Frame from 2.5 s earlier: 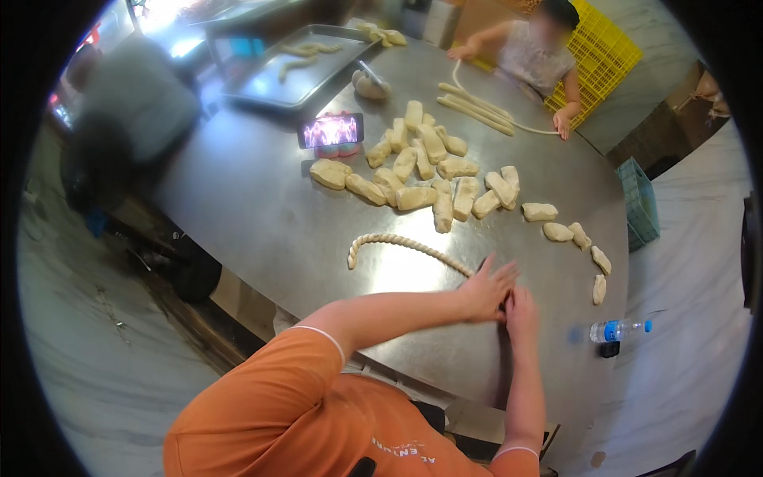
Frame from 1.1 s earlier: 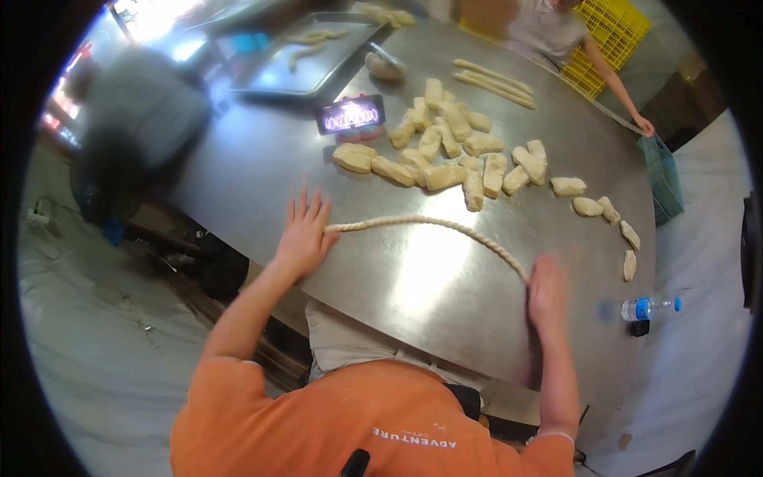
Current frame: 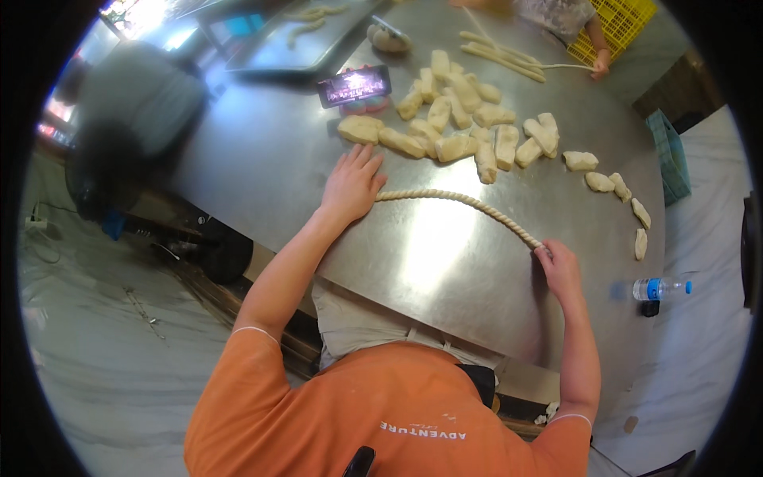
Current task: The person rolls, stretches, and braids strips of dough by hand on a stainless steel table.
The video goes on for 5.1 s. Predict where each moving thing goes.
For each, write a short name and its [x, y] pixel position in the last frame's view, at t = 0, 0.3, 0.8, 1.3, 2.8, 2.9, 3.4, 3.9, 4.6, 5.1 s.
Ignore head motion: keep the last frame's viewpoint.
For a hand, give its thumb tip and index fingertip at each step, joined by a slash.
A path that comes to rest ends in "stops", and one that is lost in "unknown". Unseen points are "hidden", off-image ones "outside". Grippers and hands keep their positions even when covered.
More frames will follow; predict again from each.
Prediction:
twisted dough rope: [459, 197] [455, 195] [456, 192] [457, 196] [503, 250] [502, 250] [497, 245] [495, 243] [481, 232] [479, 231]
left hand: [381, 180]/[378, 157] [382, 170]/[377, 153] [383, 158]/[378, 155] [382, 193]/[383, 183] [425, 231]/[429, 229] [425, 231]/[429, 228] [421, 227]/[428, 228] [422, 233]/[427, 233] [418, 233]/[420, 235] [419, 241]/[420, 243]
right hand: [538, 250]/[543, 248] [538, 248]/[541, 245] [538, 243]/[541, 242] [494, 228]/[497, 212] [439, 232]/[437, 231] [439, 231]/[436, 230] [438, 231]/[431, 230] [433, 236]/[431, 234] [434, 238]/[428, 236] [432, 243]/[427, 244]

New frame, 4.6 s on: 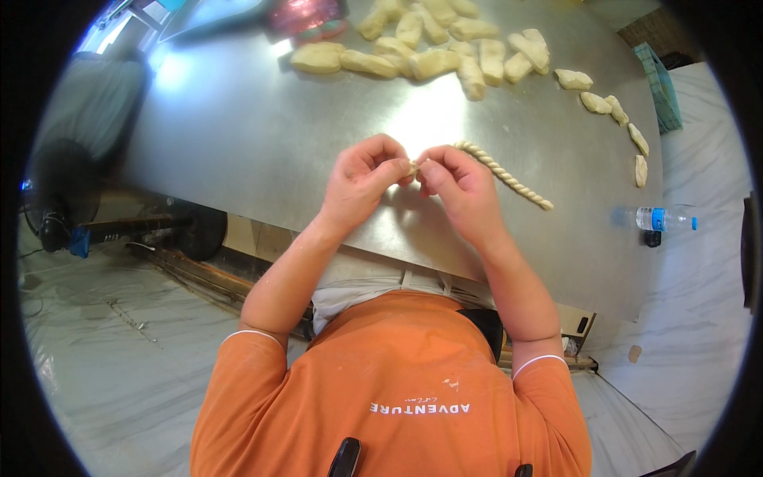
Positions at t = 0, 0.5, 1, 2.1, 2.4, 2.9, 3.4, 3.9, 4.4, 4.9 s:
twisted dough rope: [479, 154] [476, 153] [473, 152] [449, 149] [444, 147] [439, 150] [436, 152] [406, 152] [399, 153] [403, 136]
left hand: [403, 162]/[405, 165] [405, 171]/[407, 174] [403, 172]/[406, 174] [348, 136]/[341, 129] [342, 133]/[337, 129] [335, 139]/[334, 135] [330, 138]/[329, 136] [312, 131]/[314, 120] [283, 155]/[274, 141] [285, 131]/[280, 114]
right hand: [423, 166]/[415, 165] [422, 173]/[415, 174] [420, 174]/[414, 175] [452, 249]/[449, 229] [360, 308]/[336, 275] [438, 247]/[457, 206] [396, 244]/[389, 216] [496, 199]/[509, 176] [513, 224]/[516, 218] [521, 218]/[535, 190]

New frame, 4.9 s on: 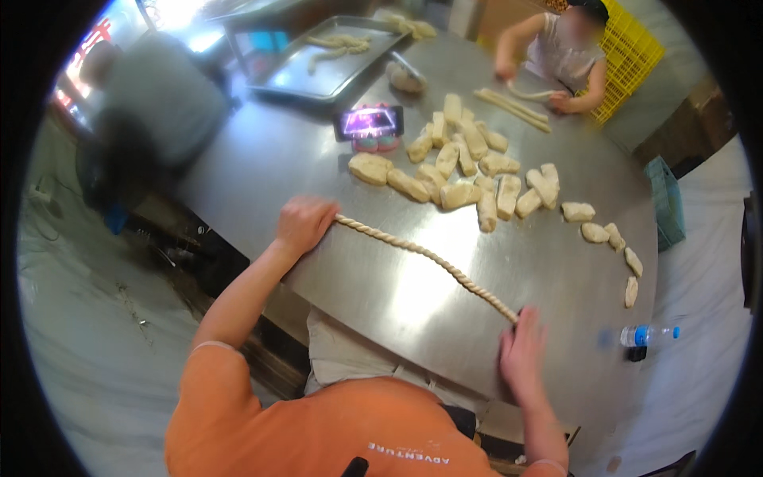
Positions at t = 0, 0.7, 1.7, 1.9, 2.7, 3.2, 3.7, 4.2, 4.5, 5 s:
twisted dough rope: [423, 252] [425, 247] [431, 235] [431, 257] [431, 254] [445, 259] [455, 319] [447, 233] [449, 264] [450, 235]
left hand: [329, 220]/[329, 204] [328, 228]/[323, 223] [307, 210]/[305, 198] [296, 238]/[290, 212] [310, 264]/[306, 246] [414, 246]/[414, 232] [350, 230]/[353, 225] [306, 199]/[306, 192] [301, 241]/[301, 227] [343, 204]/[340, 191]
right hand: [509, 335]/[526, 312] [498, 329]/[504, 323] [531, 331]/[546, 311] [557, 319]/[566, 305] [533, 318]/[533, 304] [528, 301]/[532, 302] [583, 318]/[577, 326] [540, 346]/[555, 327] [549, 355]/[554, 345] [520, 272]/[520, 264]

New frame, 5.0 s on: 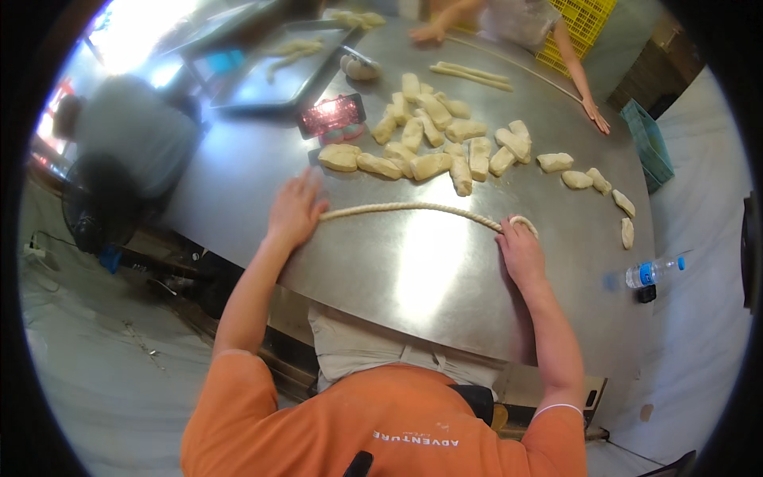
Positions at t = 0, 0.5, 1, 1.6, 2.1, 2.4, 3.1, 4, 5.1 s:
twisted dough rope: [429, 206] [435, 219] [419, 206] [424, 196] [406, 245] [430, 226] [427, 238] [453, 198] [447, 226]
left hand: [320, 198]/[316, 186] [296, 221]/[296, 221] [267, 203]/[259, 191] [275, 194]/[270, 187] [229, 186]/[237, 181] [351, 218]/[345, 211] [277, 176]/[277, 167] [293, 183]/[289, 177] [286, 185]/[282, 178]
right hand: [507, 230]/[506, 223] [579, 288]/[580, 287] [576, 266]/[590, 250] [559, 292]/[570, 278] [557, 269]/[554, 266] [553, 272]/[555, 273] [579, 294]/[586, 283] [576, 313]/[585, 306] [621, 299]/[623, 299]

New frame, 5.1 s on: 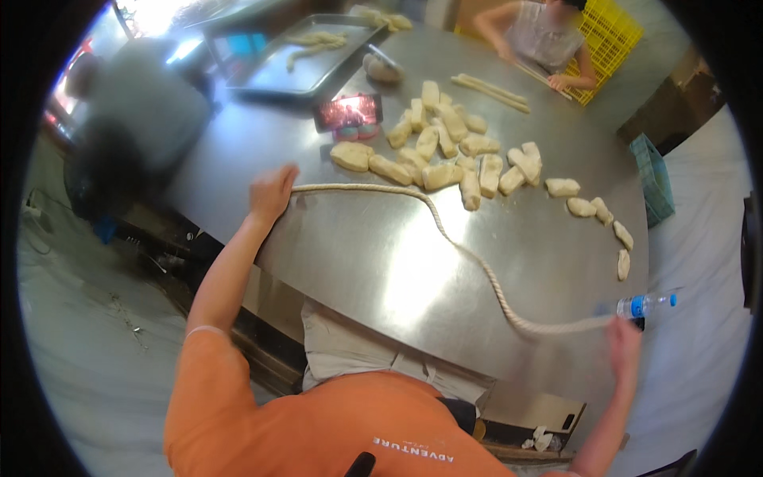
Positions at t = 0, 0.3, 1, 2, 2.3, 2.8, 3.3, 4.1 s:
twisted dough rope: [451, 241] [465, 226] [447, 239] [464, 245] [456, 268] [469, 237] [452, 332] [452, 273]
left hand: [293, 179]/[289, 171] [285, 259]/[286, 244] [287, 180]/[283, 177] [288, 238]/[291, 223] [301, 185]/[302, 181] [284, 253]/[289, 240] [255, 232]/[260, 225] [455, 220]/[457, 217]
right hand: [611, 329]/[613, 330] [602, 387]/[603, 375] [619, 343]/[616, 346] [594, 371]/[596, 367] [615, 348]/[618, 346] [648, 331]/[651, 321] [695, 323]/[698, 322] [464, 322]/[460, 318]

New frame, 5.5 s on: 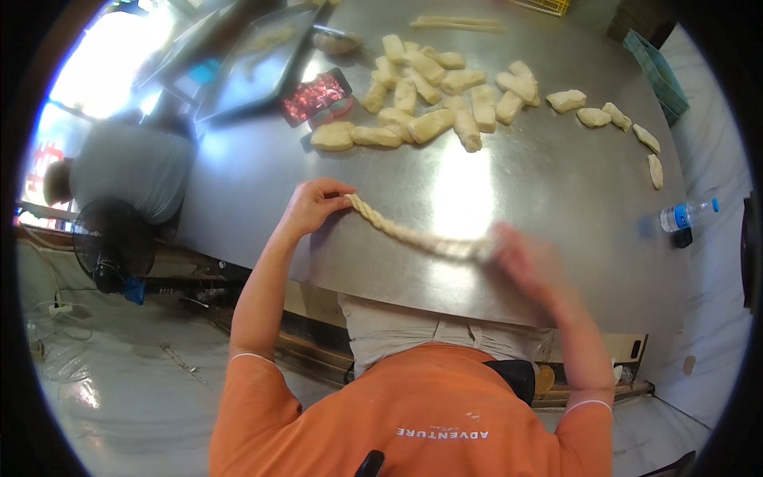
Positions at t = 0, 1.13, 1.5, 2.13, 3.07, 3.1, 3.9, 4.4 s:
twisted dough rope: [417, 240] [448, 205] [455, 259] [480, 201] [506, 190] [502, 195] hidden hidden
left hand: [346, 201]/[349, 192] [442, 212]/[424, 167] [410, 285]/[411, 261] [471, 219]/[458, 198] [499, 209]/[485, 190] [493, 212]/[479, 194] [482, 220]/[488, 183] [488, 218]/[492, 182]
right hand: [501, 254]/[505, 239] [470, 217]/[472, 188] [496, 279]/[493, 247] [495, 206]/[491, 198] [517, 200]/[510, 185] [515, 201]/[508, 187] [600, 147]/[610, 139] [617, 122]/[625, 133]

